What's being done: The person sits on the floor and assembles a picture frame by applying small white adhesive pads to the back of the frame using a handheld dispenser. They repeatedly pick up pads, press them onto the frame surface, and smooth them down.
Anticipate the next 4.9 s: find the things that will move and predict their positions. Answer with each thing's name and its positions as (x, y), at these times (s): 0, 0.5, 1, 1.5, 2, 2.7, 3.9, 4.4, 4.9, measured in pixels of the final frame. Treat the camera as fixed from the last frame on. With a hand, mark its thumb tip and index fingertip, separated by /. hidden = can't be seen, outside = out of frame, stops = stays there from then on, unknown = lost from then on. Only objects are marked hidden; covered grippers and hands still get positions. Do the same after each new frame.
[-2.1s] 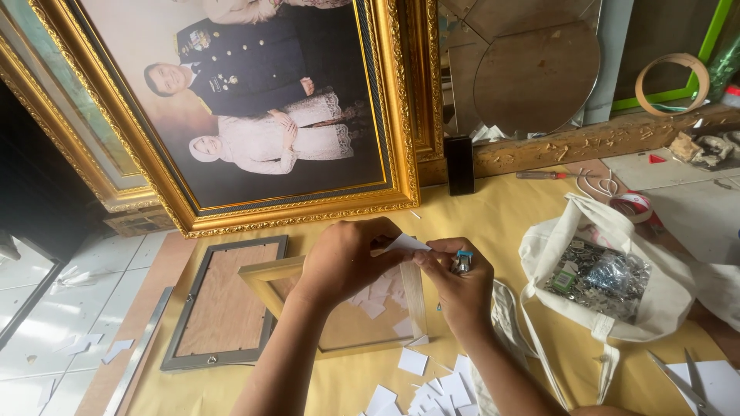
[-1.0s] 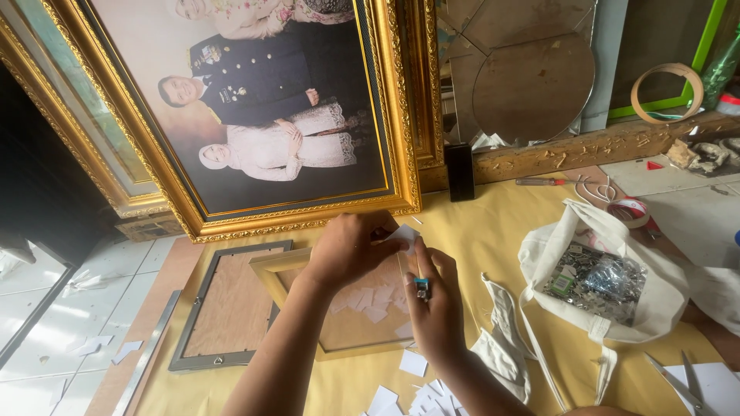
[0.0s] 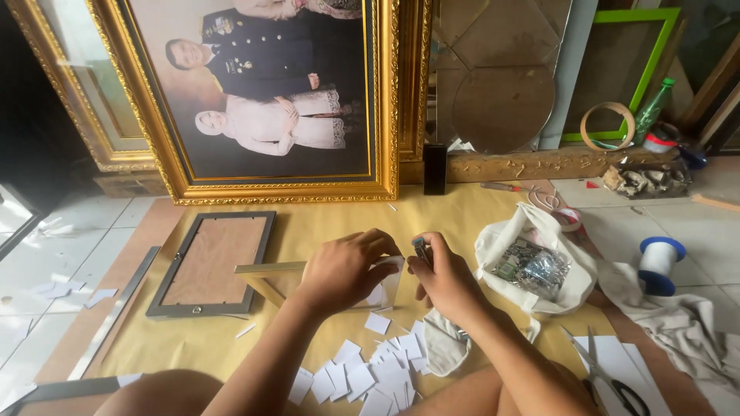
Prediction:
small gold picture frame: (324, 289) (305, 335) (294, 345) (289, 344) (290, 348) (286, 304) (314, 249) stops
blue and metal stapler: (422, 251) (414, 318) (391, 334) (390, 336) (391, 347) (400, 269) (405, 210) (405, 212) (395, 230)
small white paper square: (392, 265) (389, 336) (377, 357) (375, 358) (372, 367) (369, 286) (381, 221) stops
left hand: (396, 269)/(392, 261) (389, 342)/(388, 326) (375, 362)/(381, 343) (374, 361)/(379, 340) (361, 363)/(366, 353) (371, 290)/(364, 280) (374, 225)/(370, 221) (374, 222)/(371, 218) (374, 224)/(365, 209)
right hand: (410, 261)/(413, 249) (415, 335)/(394, 297) (391, 363)/(382, 321) (389, 363)/(383, 323) (392, 371)/(381, 342) (377, 294)/(385, 261) (393, 230)/(385, 223) (385, 217)/(390, 226) (380, 223)/(378, 211)

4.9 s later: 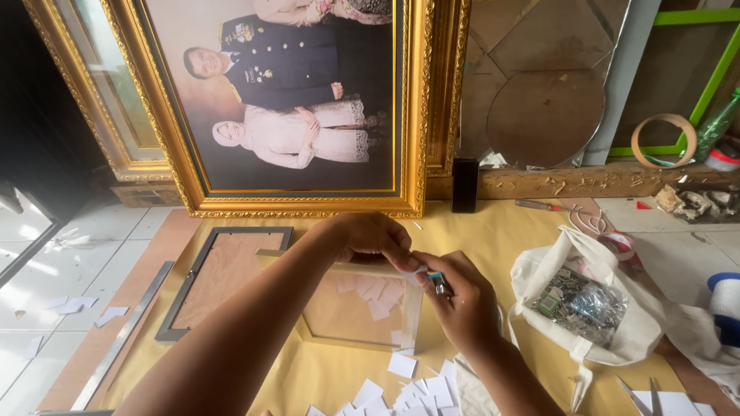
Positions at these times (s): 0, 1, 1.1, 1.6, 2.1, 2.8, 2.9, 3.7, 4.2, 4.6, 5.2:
small gold picture frame: (347, 300) (338, 310) (336, 314) (317, 350) (311, 381) (310, 375) (311, 377) (414, 302) (365, 285) (365, 311) (364, 307)
blue and metal stapler: (439, 284) (451, 283) (454, 282) (429, 336) (400, 376) (398, 382) (398, 384) (493, 335) (464, 324) (376, 385) (434, 324)
small white paper square: (416, 272) (420, 284) (418, 291) (406, 371) (399, 407) (396, 403) (396, 404) (503, 277) (456, 314) (438, 348) (439, 348)
small white paper square: hidden hidden hidden hidden hidden hidden hidden hidden hidden (369, 404) (419, 331)
left hand: (412, 271)/(401, 253) (413, 282)/(413, 278) (413, 289)/(412, 284) (400, 367)/(399, 356) (391, 403)/(395, 393) (390, 400)/(390, 383) (390, 401)/(389, 382) (349, 292)/(345, 281) (392, 265)/(374, 260) (391, 294)/(373, 286) (393, 287)/(372, 279)
right hand: (422, 275)/(418, 258) (419, 288)/(418, 279) (422, 300)/(431, 271) (426, 369)/(417, 334) (402, 407)/(386, 369) (395, 399)/(386, 375) (393, 402)/(386, 377) (510, 273)/(503, 262) (453, 334)/(455, 323) (384, 392)/(368, 391) (423, 339)/(422, 336)

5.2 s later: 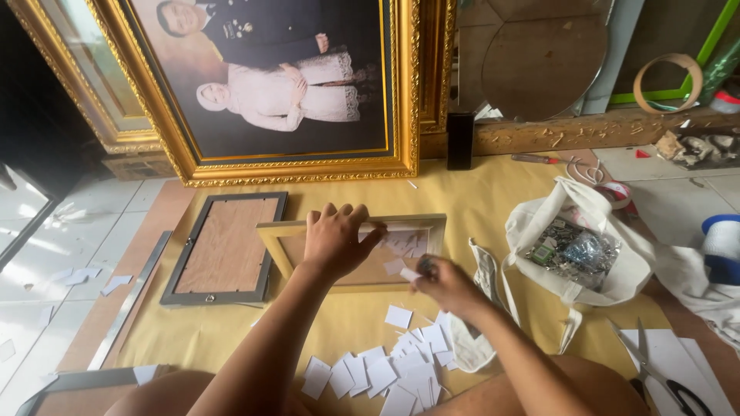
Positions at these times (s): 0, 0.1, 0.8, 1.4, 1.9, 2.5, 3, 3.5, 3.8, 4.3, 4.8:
small gold picture frame: (356, 253) (355, 253) (360, 250) (357, 249) (352, 253) (354, 253) (359, 249) (357, 249) (357, 249) (357, 259) (350, 275)
blue and metal stapler: (425, 268) (446, 259) (503, 238) (469, 241) (468, 244) (469, 240) (468, 234) (451, 253) (446, 248) (463, 241) (489, 269)
small white paper square: (410, 275) (426, 259) (506, 205) (444, 225) (442, 229) (438, 226) (438, 217) (439, 212) (434, 216) (439, 227) (444, 256)
left hand: (383, 233)/(363, 227) (388, 237)/(364, 228) (431, 179)/(421, 224) (428, 198)/(430, 214) (420, 253)/(426, 228) (435, 243)/(417, 231) (436, 222)/(412, 223) (436, 217)/(408, 221) (436, 216)/(408, 223) (448, 237)/(441, 216) (451, 261)/(444, 256)
right hand: (415, 282)/(414, 279) (425, 276)/(430, 265) (496, 209)/(489, 223) (444, 237)/(456, 223) (438, 237)/(451, 227) (438, 237)/(455, 223) (435, 227)/(455, 218) (441, 247)/(449, 222) (436, 242)/(445, 218) (443, 240)/(446, 230) (472, 253)/(472, 236)

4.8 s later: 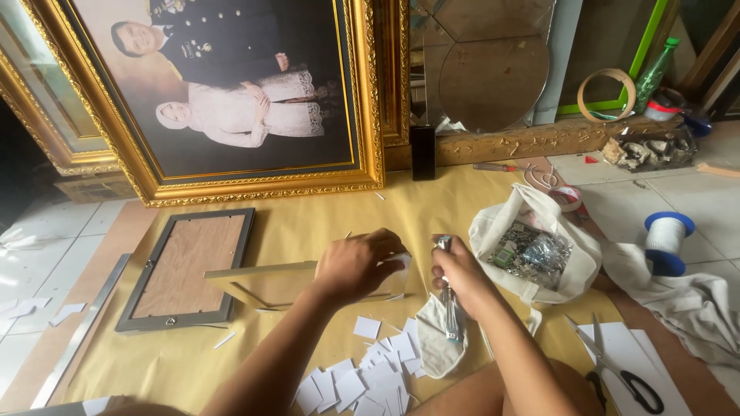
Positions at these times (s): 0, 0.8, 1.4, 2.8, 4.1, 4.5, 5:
small gold picture frame: (306, 284) (309, 332) (311, 335) (318, 258) stops
blue and metal stapler: (446, 272) (425, 321) (424, 327) (428, 231) (421, 221) (417, 241) (414, 236)
small white paper square: (399, 260) (416, 336) (415, 341) (397, 237) stops
left hand: (405, 265)/(399, 260) (409, 341)/(413, 327) (408, 343)/(412, 326) (389, 233)/(384, 230) stops
right hand: (429, 256)/(430, 241) (421, 344)/(409, 303) (414, 350)/(409, 308) (408, 233)/(402, 227) (398, 227)/(405, 232) (401, 232)/(398, 223) (398, 232)/(396, 225)

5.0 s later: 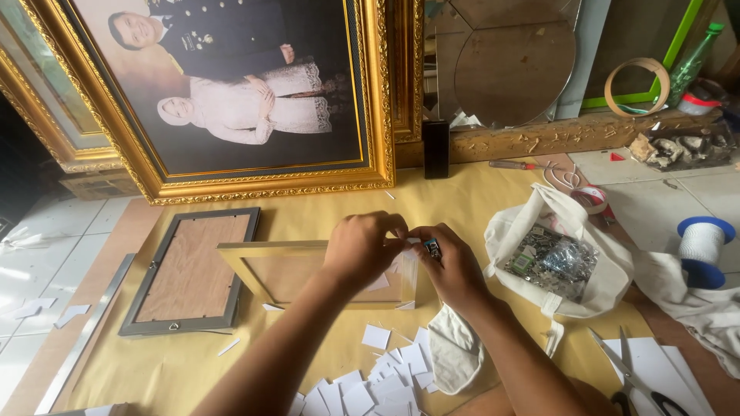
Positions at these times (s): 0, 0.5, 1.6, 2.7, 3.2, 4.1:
small gold picture frame: (324, 274) (320, 276) (315, 295) (319, 289) (322, 285) (341, 246)
blue and metal stapler: (431, 250) (442, 246) (416, 275) (419, 270) (439, 261) (470, 249)
small white paper square: (410, 245) (412, 253) (419, 292) (418, 280) (410, 269) (445, 233)
left hand: (403, 243)/(402, 238) (409, 252)/(407, 244) (405, 294)/(415, 281) (411, 279)/(417, 255) (399, 276)/(404, 244) (236, 219)/(253, 229)
right hand: (414, 245)/(412, 236) (442, 259)/(432, 240) (420, 297)/(403, 274) (423, 286)/(422, 282) (417, 273)/(412, 246) (451, 240)/(448, 236)

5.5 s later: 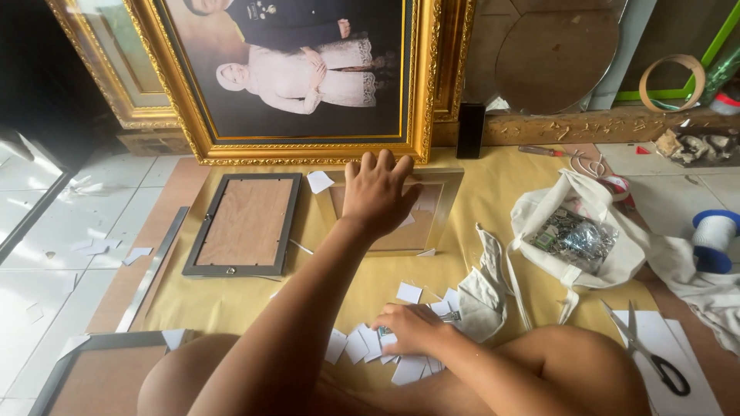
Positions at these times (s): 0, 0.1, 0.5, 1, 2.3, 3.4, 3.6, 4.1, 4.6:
small gold picture frame: (387, 213) (386, 212) (384, 212) (384, 205) (383, 197) (381, 210) (381, 214) (377, 243) (373, 283)
blue and metal stapler: (385, 332) (387, 329) (439, 279) (512, 199) (480, 191) (470, 206) (478, 208) (486, 248) (473, 278)
small white paper square: (427, 252) (423, 251) (421, 252) (429, 245) (434, 238) (433, 251) (433, 255) hidden hidden
small white paper square: (387, 340) (389, 341) (423, 283) (480, 183) (452, 165) (448, 175) (448, 186) (456, 229) (452, 291)
left hand: (420, 186)/(407, 172) (412, 187)/(405, 171) (402, 184)/(398, 183) (423, 198)/(424, 165) (457, 167)/(433, 167) (451, 178)/(433, 184) (455, 187)/(435, 192) (461, 235)/(462, 228) (453, 296)/(455, 288)
right hand: (384, 356)/(374, 331) (388, 362)/(375, 330) (424, 281)/(430, 284) (488, 186)/(489, 192) (454, 174)/(468, 169) (456, 192)/(465, 177) (455, 196)/(456, 190) (455, 238)/(453, 230) (469, 288)/(468, 268)

